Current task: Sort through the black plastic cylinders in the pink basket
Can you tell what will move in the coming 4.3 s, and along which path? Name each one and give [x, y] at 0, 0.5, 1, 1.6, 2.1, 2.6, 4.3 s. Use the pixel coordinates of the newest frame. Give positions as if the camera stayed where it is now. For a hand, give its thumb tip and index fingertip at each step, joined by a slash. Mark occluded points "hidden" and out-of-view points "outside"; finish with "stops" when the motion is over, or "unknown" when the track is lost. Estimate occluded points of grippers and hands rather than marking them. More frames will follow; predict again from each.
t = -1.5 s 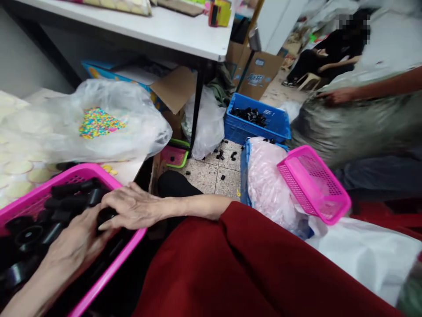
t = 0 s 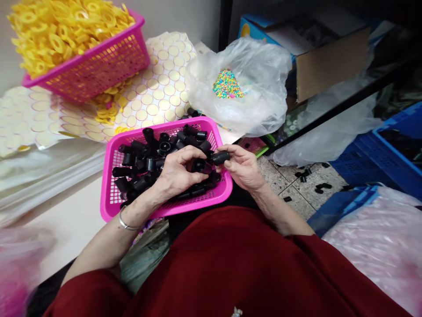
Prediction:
black plastic cylinder: [220, 158] [219, 157] [205, 164] hidden hidden hidden hidden
black plastic cylinder: [200, 166] [197, 167] [192, 169] hidden hidden hidden hidden
left hand: [211, 174]/[207, 160] [202, 176]/[200, 156] [203, 177]/[202, 164] [162, 158]/[151, 144] [192, 187]/[180, 164] [180, 165]/[176, 151] unknown
right hand: [224, 163]/[217, 149] [222, 161]/[216, 147] [208, 171]/[199, 155] [209, 150]/[204, 135] [183, 187]/[174, 171] [220, 147]/[219, 140] [194, 172]/[195, 174]

